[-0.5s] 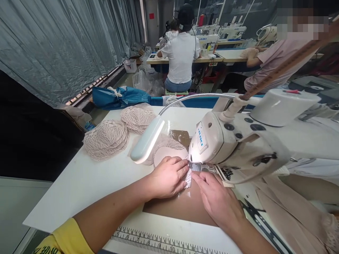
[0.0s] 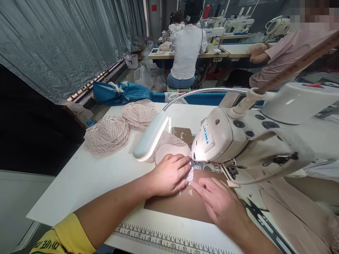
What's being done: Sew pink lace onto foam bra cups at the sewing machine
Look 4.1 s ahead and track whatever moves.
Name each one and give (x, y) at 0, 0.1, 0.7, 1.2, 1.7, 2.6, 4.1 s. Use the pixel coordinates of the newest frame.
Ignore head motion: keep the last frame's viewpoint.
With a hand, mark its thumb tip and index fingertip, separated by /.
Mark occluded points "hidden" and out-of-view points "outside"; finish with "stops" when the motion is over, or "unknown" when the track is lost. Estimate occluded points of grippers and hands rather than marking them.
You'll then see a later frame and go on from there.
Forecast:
pink lace-covered foam bra cup: (173, 156) (173, 156) (173, 152) (172, 149) (176, 168) (177, 168) (177, 162)
left hand: (189, 182)/(193, 167) (188, 180)/(194, 168) (187, 176)/(193, 170) (185, 171)/(190, 166) (184, 181)/(175, 174) (187, 199)/(184, 186) (182, 179)/(190, 170)
right hand: (208, 191)/(191, 183) (208, 191)/(191, 184) (209, 186)/(193, 177) (206, 180)/(193, 171) (206, 183)/(194, 173) (204, 185)/(193, 177) (200, 188)/(193, 184)

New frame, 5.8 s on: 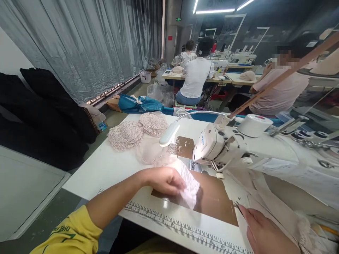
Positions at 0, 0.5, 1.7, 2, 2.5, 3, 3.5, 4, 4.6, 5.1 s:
pink lace-covered foam bra cup: (182, 181) (177, 193) (176, 204) (176, 205) (181, 207) (187, 204) (184, 208) (184, 209) (185, 208) (193, 211)
pink lace-covered foam bra cup: (150, 151) (150, 151) (150, 151) (150, 151) (150, 151) (150, 151) (150, 151) (150, 151) (150, 151) (156, 174)
black thread snips: (242, 210) (235, 204) (195, 182) (194, 180) (195, 182) (198, 179) (194, 180) (190, 182) (196, 184) (196, 202)
left hand: (178, 194)/(181, 195) (183, 177)/(184, 162) (189, 187)/(185, 188) (191, 188)/(190, 189) (174, 183)/(182, 174) (178, 190)/(176, 184) (187, 181)/(184, 185) (188, 185)/(174, 188) (170, 170)/(172, 165) (168, 162)/(166, 161)
right hand: (249, 223)/(235, 211) (235, 210)/(230, 201) (190, 183)/(185, 181) (188, 177)/(185, 175) (187, 184)/(187, 181) (191, 180)/(188, 185) (195, 180)/(188, 176) (187, 183)/(182, 183) (190, 183)/(191, 185) (207, 207)/(199, 208)

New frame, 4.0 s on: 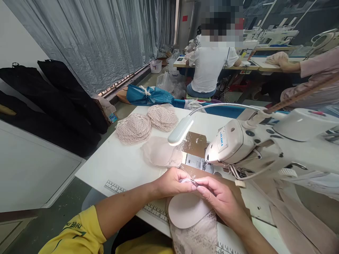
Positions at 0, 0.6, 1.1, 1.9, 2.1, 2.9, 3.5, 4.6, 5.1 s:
pink lace-covered foam bra cup: (192, 214) (193, 211) (201, 214) (204, 217) (206, 218) (206, 218) (206, 218) (206, 218) (187, 206)
pink lace-covered foam bra cup: (162, 152) (162, 152) (164, 171) (162, 189) (165, 190) (167, 192) (167, 197) (169, 195) (165, 195)
black thread snips: (201, 186) (208, 187) (206, 206) (199, 186) (196, 176) (194, 177) (197, 176) (194, 179) (192, 176)
left hand: (199, 189)/(182, 189) (178, 169)/(181, 163) (176, 159)/(174, 157) (168, 173)/(170, 169) (178, 175)/(179, 171) (189, 178)/(185, 179) (190, 185)/(187, 184) (189, 182)/(183, 183) (181, 189)/(182, 179)
right hand: (197, 186)/(192, 185) (200, 184)/(201, 186) (218, 212)/(209, 212) (189, 182)/(194, 189) (186, 174)/(186, 173) (191, 176)/(187, 174) (189, 173)/(187, 173) (190, 178)/(186, 178) unknown

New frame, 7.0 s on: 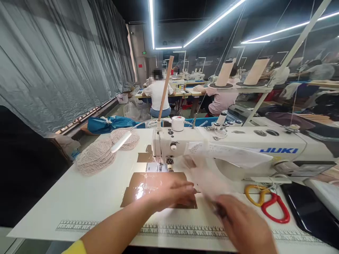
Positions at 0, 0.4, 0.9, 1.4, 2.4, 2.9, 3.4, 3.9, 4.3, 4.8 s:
black thread snips: (217, 208) (233, 223) hidden hidden (199, 192) stops
pink lace-covered foam bra cup: (209, 182) (201, 212) (101, 244) (108, 230) (143, 242) (143, 231) (144, 220) outside (135, 240) (141, 207)
pink lace-covered foam bra cup: hidden hidden hidden (118, 185) (127, 192) (91, 184) (92, 192) stops
left hand: (191, 188)/(195, 190) (202, 193)/(204, 203) (82, 215)/(96, 226) (115, 218)/(123, 211) (131, 197)/(138, 186) (101, 196)/(104, 179) (108, 223)/(110, 228) outside/(142, 216) (122, 226)/(130, 237) (116, 208)/(144, 201)
right hand: (221, 209)/(212, 202) (222, 219)/(213, 212) (197, 190)/(188, 182) (137, 204)/(135, 204) (142, 238)/(139, 225) unknown

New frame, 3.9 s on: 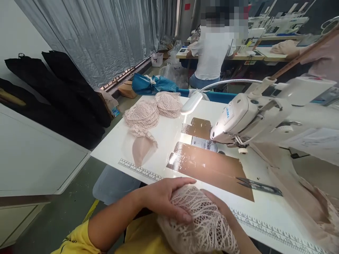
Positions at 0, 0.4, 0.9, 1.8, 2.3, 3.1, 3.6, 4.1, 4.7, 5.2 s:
pink lace-covered foam bra cup: (197, 222) (197, 206) (203, 180) (196, 191) (194, 193) (201, 196) (179, 143) (190, 148) (191, 151) (191, 148)
left hand: (189, 225)/(197, 186) (188, 191)/(189, 200) (182, 173)/(203, 174) (192, 195)/(190, 188) (194, 178)/(190, 183) (205, 186)/(201, 185) (183, 133)/(176, 140) (208, 162)/(203, 165) (206, 151)/(211, 150) (205, 148)/(211, 146)
right hand: (192, 208)/(191, 207) (212, 191)/(202, 192) (213, 184)/(207, 192) (198, 181)/(198, 190) (199, 178)/(197, 186) (207, 177)/(208, 187) (234, 170)/(228, 173) (218, 163)/(211, 168) (222, 160)/(209, 152) (222, 161)/(208, 151)

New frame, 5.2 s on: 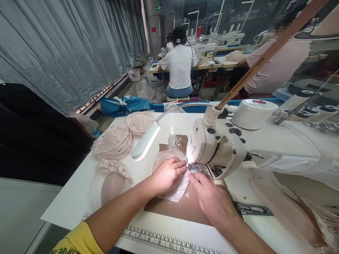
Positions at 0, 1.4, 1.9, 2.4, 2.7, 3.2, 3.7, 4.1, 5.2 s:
pink lace-covered foam bra cup: hidden (135, 211) (139, 188) (117, 194) stops
pink lace-covered foam bra cup: hidden (121, 246) outside outside outside outside (177, 253) outside outside
left hand: (184, 174)/(190, 169) (108, 225)/(117, 224) (143, 201)/(145, 186) (149, 253)/(164, 235) outside/(178, 229) outside/(170, 250) outside/(157, 229) outside (179, 244)/(173, 240)
right hand: (204, 185)/(190, 175) outside/(127, 238) unknown

